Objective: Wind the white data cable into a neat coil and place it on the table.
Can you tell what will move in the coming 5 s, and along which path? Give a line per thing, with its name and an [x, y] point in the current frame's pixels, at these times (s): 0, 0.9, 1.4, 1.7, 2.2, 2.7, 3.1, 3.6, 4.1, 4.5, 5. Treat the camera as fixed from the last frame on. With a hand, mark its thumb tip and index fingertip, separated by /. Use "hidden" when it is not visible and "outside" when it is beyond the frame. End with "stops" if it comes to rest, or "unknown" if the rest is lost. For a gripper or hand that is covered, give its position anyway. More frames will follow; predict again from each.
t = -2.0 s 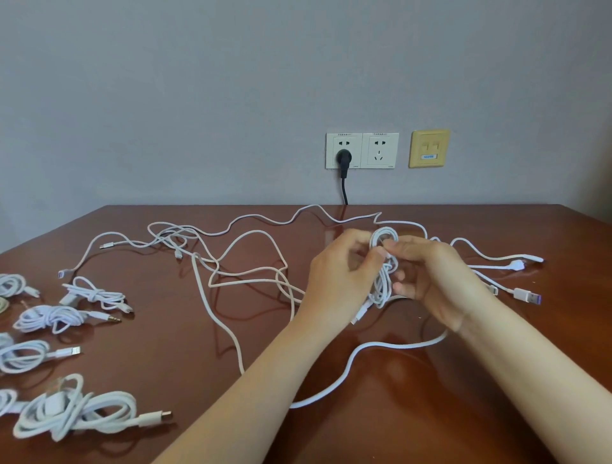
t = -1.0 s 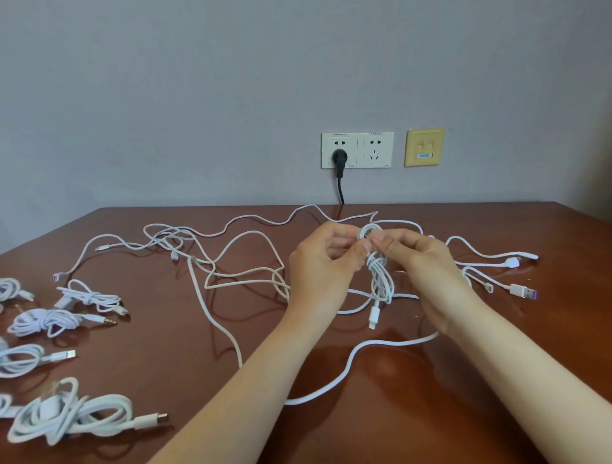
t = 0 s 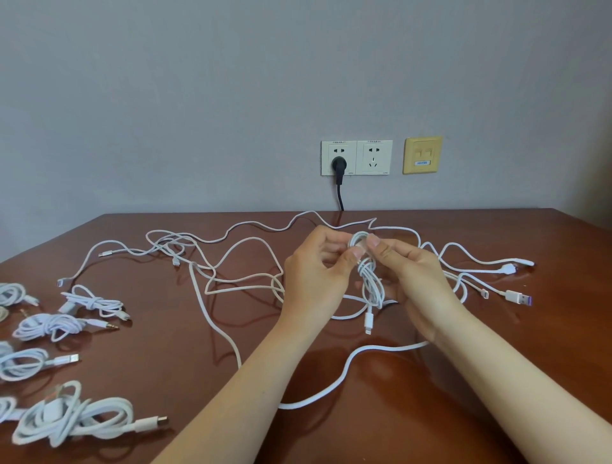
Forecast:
white data cable with small plug: [366, 269] [349, 255] [335, 257] [296, 250] [187, 284] [122, 332] [117, 361] [131, 353] stops
thick white USB data cable: [358, 350] [358, 350] [358, 350] [358, 350] [358, 350] [358, 350] [358, 350] [358, 350] [344, 354] [350, 349] [362, 352]
left hand: [362, 245]/[358, 244] [341, 244]/[331, 227] [331, 260]/[340, 230] [291, 251]/[303, 230] [193, 288]/[207, 274] [121, 333]/[142, 314] [112, 374]/[149, 333] [197, 289]/[220, 297] [209, 287]/[236, 276] [278, 288]/[326, 291] [344, 286]/[376, 283]
right hand: [364, 239]/[352, 243] [351, 259]/[353, 253] [348, 261]/[340, 252] [313, 251]/[303, 243] [220, 283]/[208, 276] [157, 325]/[149, 317] [190, 310]/[165, 322] [282, 317]/[285, 307] [313, 301]/[313, 293] [303, 306]/[306, 287] [349, 261]/[341, 266]

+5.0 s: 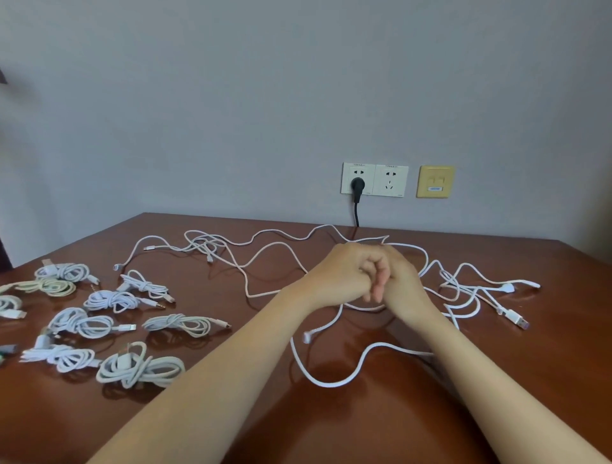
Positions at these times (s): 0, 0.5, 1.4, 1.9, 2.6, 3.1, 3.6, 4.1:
thick white USB data cable: [369, 348] [386, 355] [379, 377] [382, 375] [362, 303] [355, 277] [356, 274] [359, 278]
left hand: [358, 287]/[386, 286] [361, 253]/[347, 238] [307, 237]/[328, 245] [319, 236]/[323, 252] [392, 284]/[382, 315] [369, 269]/[369, 288] [377, 280]/[379, 296] [385, 287]/[386, 298]
right hand: [364, 269]/[357, 272] [397, 256]/[379, 247] [365, 289]/[355, 285] [345, 303]/[326, 301] [372, 283]/[370, 276] [371, 272]/[371, 263] [380, 251]/[368, 260] [373, 257]/[362, 258]

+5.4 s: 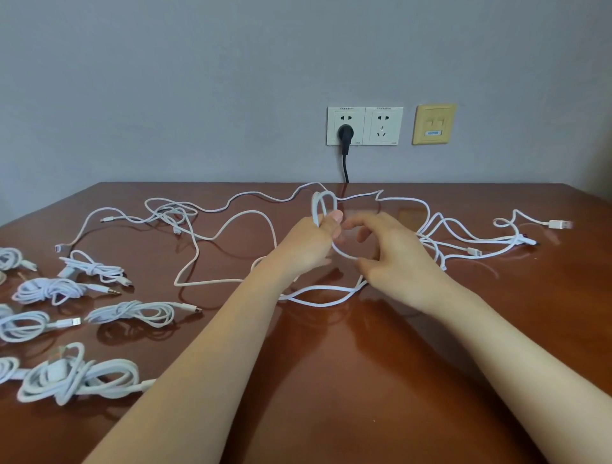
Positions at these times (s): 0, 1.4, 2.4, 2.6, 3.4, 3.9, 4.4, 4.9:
thick white USB data cable: [325, 222] [344, 254] [345, 249] [347, 246] [344, 245] [325, 232] [339, 222] [333, 213]
left hand: [334, 207]/[345, 232] [397, 190]/[376, 253] [388, 254]/[375, 280] [380, 253]/[369, 274] [377, 240]/[374, 270] [345, 207]/[368, 236] [356, 213]/[374, 225] [347, 202]/[366, 218]
right hand: [359, 259]/[338, 229] [358, 238]/[370, 228] [351, 230]/[351, 215] [356, 226]/[348, 204] [358, 218]/[346, 217] [370, 215]/[365, 231] [361, 227]/[347, 240] [352, 219]/[357, 237]

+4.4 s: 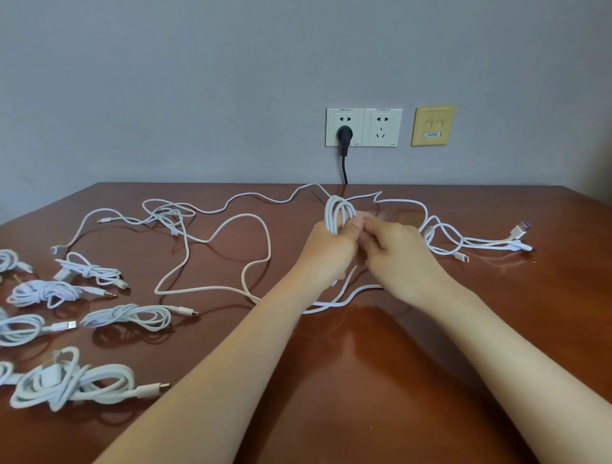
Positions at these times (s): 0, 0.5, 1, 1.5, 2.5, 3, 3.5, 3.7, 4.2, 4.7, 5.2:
thick white USB data cable: [338, 225] [332, 216] [335, 221] [346, 231] [360, 248] [325, 239] [306, 228] [295, 225] [301, 227] [348, 251] [356, 255]
left hand: [354, 216]/[373, 228] [346, 205]/[365, 221] [357, 206]/[369, 229] [381, 224]/[357, 254] [385, 254]/[386, 279] [355, 221]/[347, 251] [313, 194]/[318, 215] [301, 188]/[306, 211] [319, 190]/[322, 221] [346, 189]/[359, 258] [388, 258]/[383, 283]
right hand: [360, 230]/[346, 243] [350, 222]/[355, 240] [355, 235]/[355, 263] [374, 214]/[363, 221] [368, 225]/[369, 227] [350, 233]/[341, 222] [342, 243]/[356, 250] [345, 245]/[360, 258] [340, 244]/[346, 252] [340, 241]/[381, 221] [368, 203]/[375, 224]

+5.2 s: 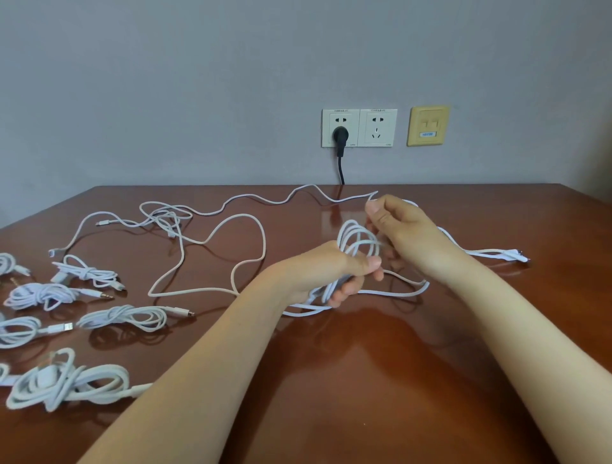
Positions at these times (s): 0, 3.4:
thick white USB data cable: [350, 254] [384, 252]
right hand: [361, 202]/[368, 223] [382, 239]/[399, 237]

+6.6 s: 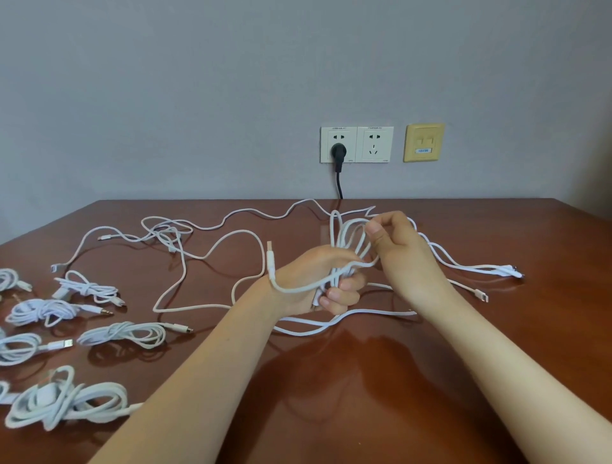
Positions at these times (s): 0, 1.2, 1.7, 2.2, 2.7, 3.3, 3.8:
thick white USB data cable: [346, 254] [355, 263] [368, 254] [360, 265] stops
right hand: [368, 215]/[370, 231] [347, 234]/[358, 255] [344, 229]/[360, 251] [362, 224]/[359, 246] [361, 217]/[351, 242] [359, 221]/[369, 247] [360, 216]/[352, 223]

